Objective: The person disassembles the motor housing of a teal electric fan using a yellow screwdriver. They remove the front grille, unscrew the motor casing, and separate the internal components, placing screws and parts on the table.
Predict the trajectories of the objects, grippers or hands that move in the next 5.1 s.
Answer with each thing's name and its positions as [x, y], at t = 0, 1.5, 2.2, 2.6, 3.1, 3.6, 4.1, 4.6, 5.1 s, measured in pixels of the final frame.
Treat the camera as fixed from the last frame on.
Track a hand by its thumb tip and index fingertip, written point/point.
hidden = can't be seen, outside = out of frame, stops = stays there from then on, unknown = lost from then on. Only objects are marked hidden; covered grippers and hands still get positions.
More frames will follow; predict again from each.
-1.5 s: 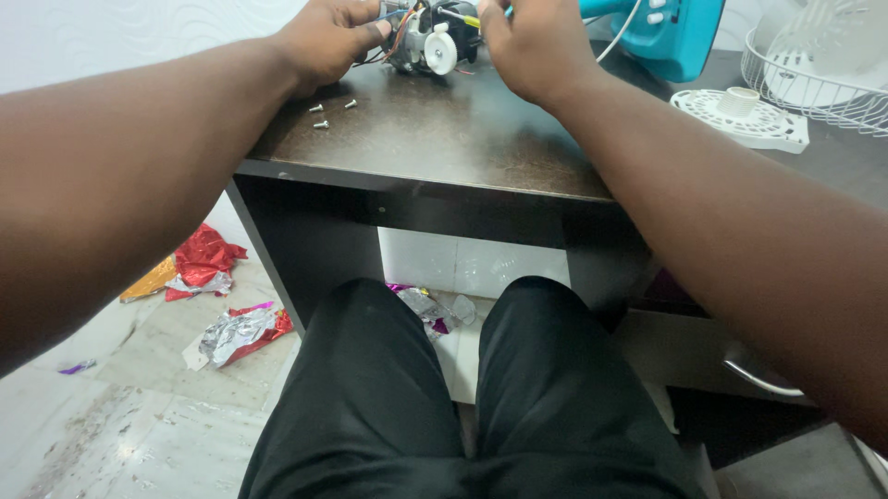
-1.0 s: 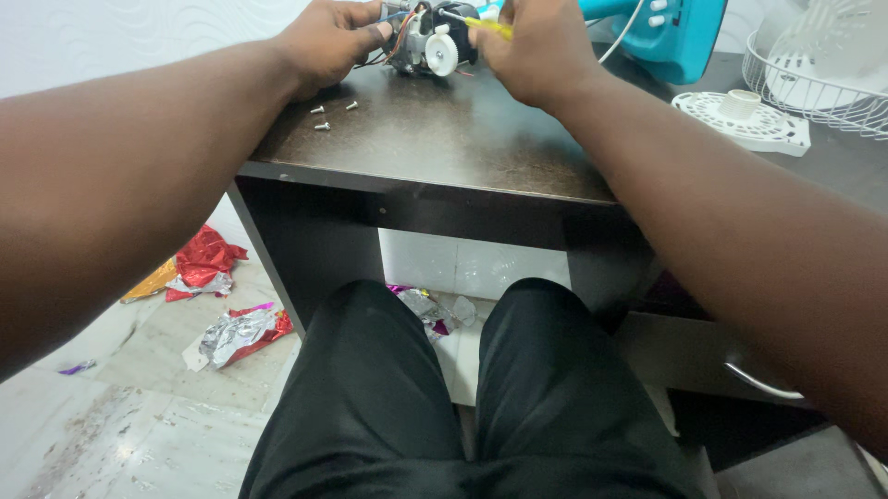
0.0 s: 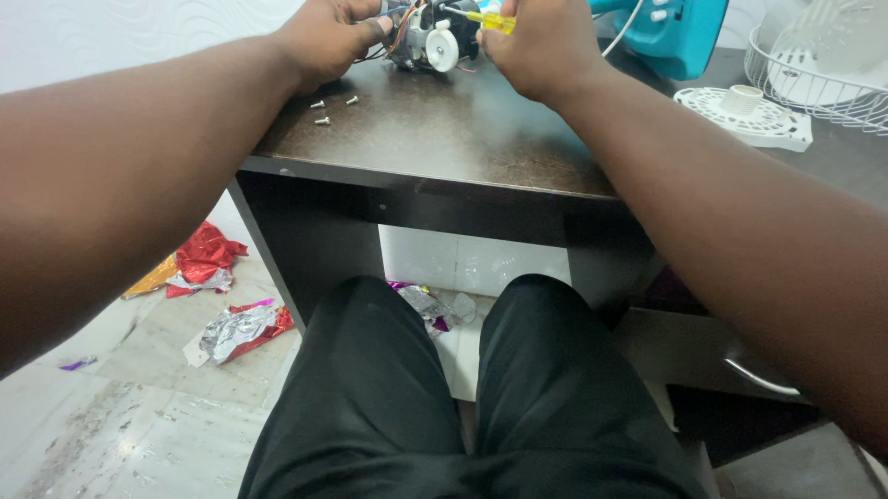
yellow screwdriver: [490, 19] [477, 21] [490, 25] [485, 25] [504, 7] hidden hidden hidden hidden
right hand: [478, 29]/[506, 19] [489, 16]/[504, 14] [479, 33]/[507, 19] [486, 43]/[498, 17] [479, 26]/[489, 11] [454, 1]/[466, 9] [442, 16]/[451, 21] [451, 19]/[465, 16] [438, 14]/[456, 18]

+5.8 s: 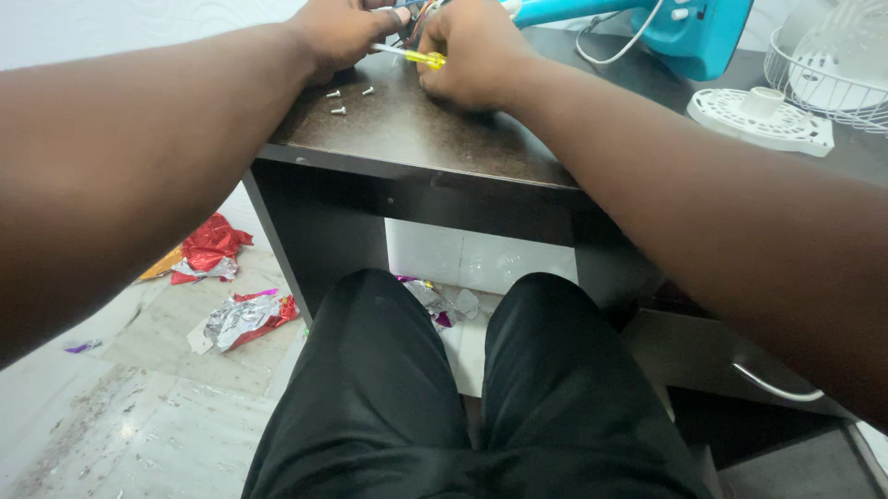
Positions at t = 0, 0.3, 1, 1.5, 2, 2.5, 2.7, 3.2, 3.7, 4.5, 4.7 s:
yellow screwdriver: [419, 57] [416, 49] [421, 50] [421, 52] [406, 66] [404, 64] [411, 46] [533, 7] [493, 17] [515, 23] [517, 15]
teal fan's metal motor assembly: [419, 19] [412, 17] [423, 18] [426, 17] [431, 8] [432, 8] [430, 4] [439, 28] stops
left hand: [406, 17]/[401, 29] [404, 24]/[394, 39] [387, 7]/[396, 18] [385, 10]/[395, 16] [387, 14]/[395, 23] [388, 13]/[395, 19] [392, 13]/[395, 23] [408, 18]/[400, 20] [405, 16]/[398, 25] [401, 52]/[397, 1] [407, 47]/[396, 15]
right hand: [430, 74]/[433, 58] [406, 76]/[415, 61] [418, 88]/[436, 71] [421, 84]/[430, 70] [400, 95]/[407, 88] [387, 100]/[403, 90] [394, 71]/[410, 77] [517, 15]/[530, 17] [496, 22]/[499, 36] [499, 46]/[512, 38] [508, 37]/[518, 45]

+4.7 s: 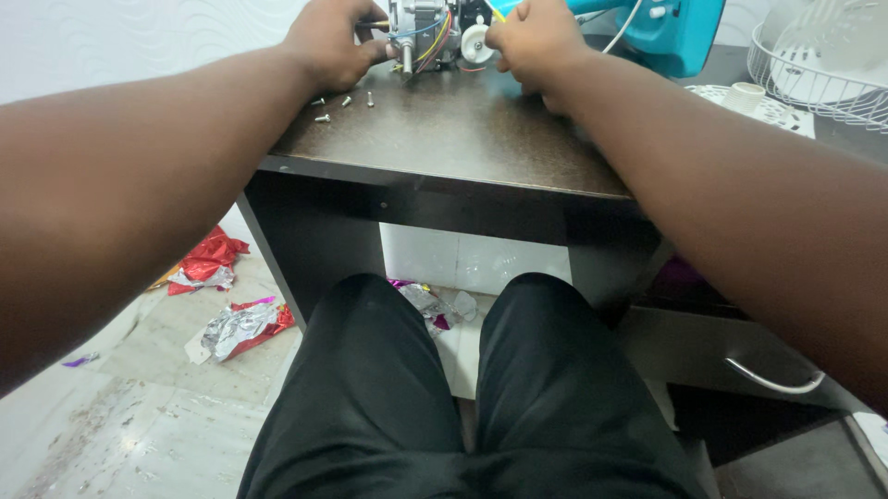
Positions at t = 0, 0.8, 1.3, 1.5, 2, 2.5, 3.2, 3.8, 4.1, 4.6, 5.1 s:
yellow screwdriver: [498, 17] [521, 77] [527, 67] [525, 68] [520, 63] [516, 56] [514, 51] [520, 49] [521, 49] [501, 41] [501, 44]
left hand: [391, 51]/[379, 20] [388, 39]/[373, 6] [393, 39]/outside [392, 42]/[389, 11] [394, 48]/[384, 9] [394, 45]/[386, 11] [400, 46]/[387, 6] [402, 51]/[380, 14] [404, 53]/[381, 17] [404, 53]/[380, 17] [403, 52]/[378, 7]
right hand: [490, 39]/[501, 46] [504, 52]/[503, 64] [509, 46]/[505, 65] [503, 49]/[502, 61] [508, 39]/[500, 61] [509, 36]/[499, 59] [507, 30]/[499, 53] [512, 23]/[499, 53] [514, 27]/[505, 52] [501, 50]/[510, 38] [503, 62]/[522, 61]

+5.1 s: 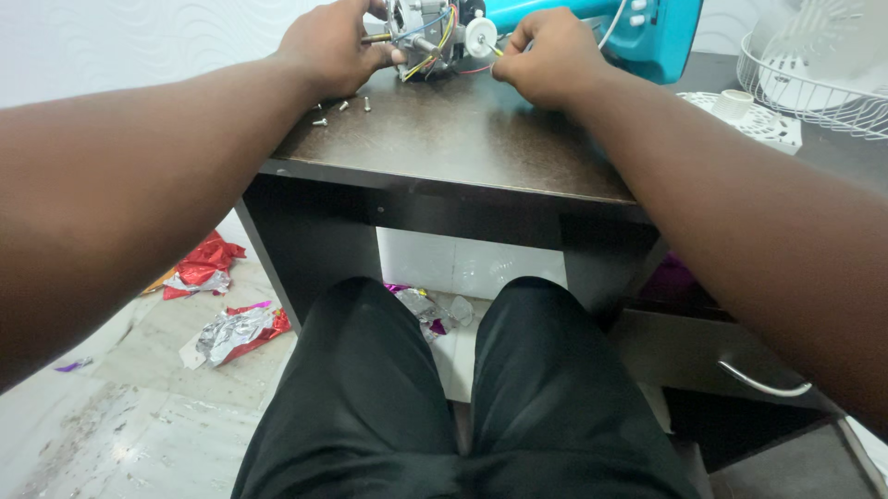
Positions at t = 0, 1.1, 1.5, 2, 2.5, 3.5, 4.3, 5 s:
right hand: [499, 69]/[517, 68] [504, 59]/[515, 52] [508, 48]/[523, 57] [506, 45]/[504, 67] [505, 50]/[517, 56] [505, 51]/[504, 69] [506, 44]/[524, 51] [506, 56]/[514, 43]

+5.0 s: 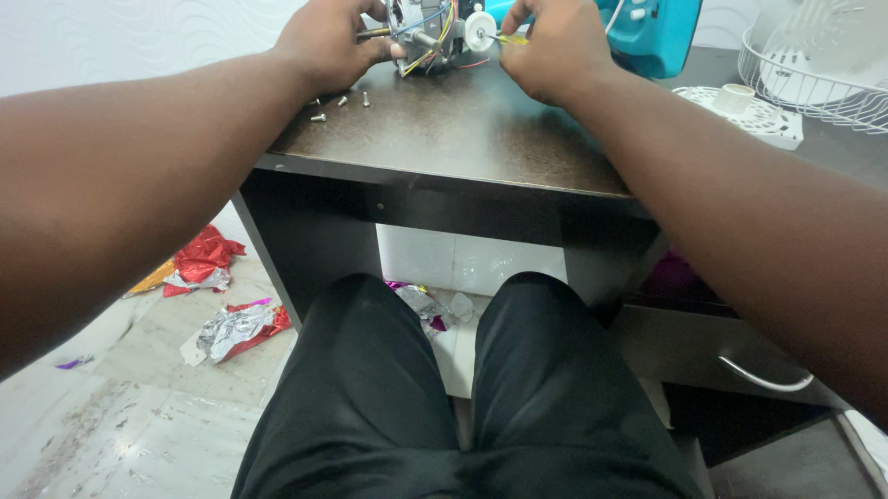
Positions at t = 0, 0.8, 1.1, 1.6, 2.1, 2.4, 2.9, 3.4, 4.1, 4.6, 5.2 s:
yellow screwdriver: [513, 40] [501, 39] [493, 38] [495, 40] [496, 39] [504, 50] [505, 46] [531, 16] [516, 8] [521, 11] [521, 28]
wide-head silver screw: [481, 33] [482, 31] [483, 31] [484, 34] [483, 32] [482, 33] [480, 33] [477, 55] stops
right hand: [510, 50]/[518, 37] [512, 36]/[522, 19] [505, 46]/[526, 21] [505, 42]/[523, 21] [505, 41]/[517, 24] [499, 63]/[511, 28] [506, 60]/[511, 31] [495, 40]/[510, 50] [479, 32]/[499, 39] [484, 34]/[499, 34] [503, 54]/[513, 56]

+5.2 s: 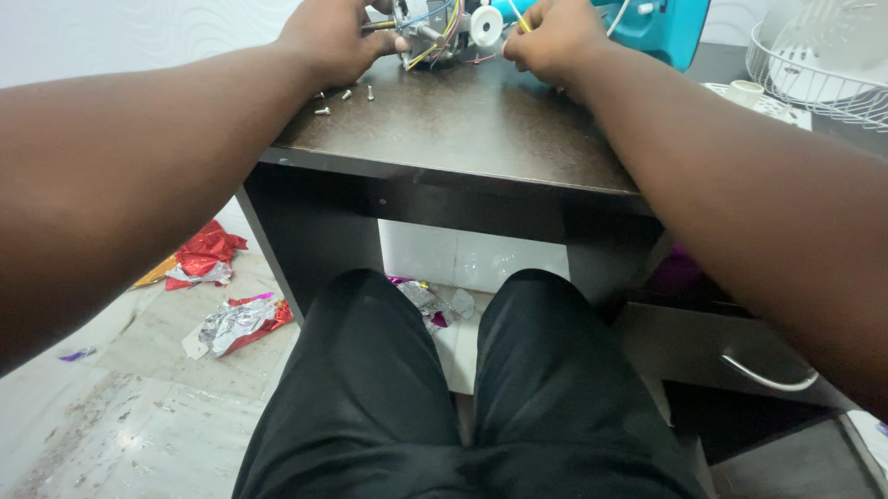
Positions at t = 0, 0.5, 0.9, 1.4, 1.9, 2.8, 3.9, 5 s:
yellow screwdriver: [523, 24] [518, 51] [499, 65] [476, 76] [433, 83] [453, 105] [529, 62] [514, 15]
wide-head silver screw: [477, 58] [477, 58] [474, 65] [458, 80] [439, 88] hidden [388, 102] [388, 102]
left hand: [406, 48]/[383, 13] [398, 38]/[376, 13] [395, 38]/[371, 17] [390, 51]/[370, 10] outside/[344, 22] outside [382, 14]/[361, 26] [381, 11]/[379, 40]
right hand: [505, 50]/[515, 52] [515, 68]/[521, 44] [512, 67]/[508, 60] [487, 81]/[483, 74] [444, 89]/[451, 83] [424, 102]/[445, 97] [515, 18]/[522, 28] [487, 37]/[489, 34]

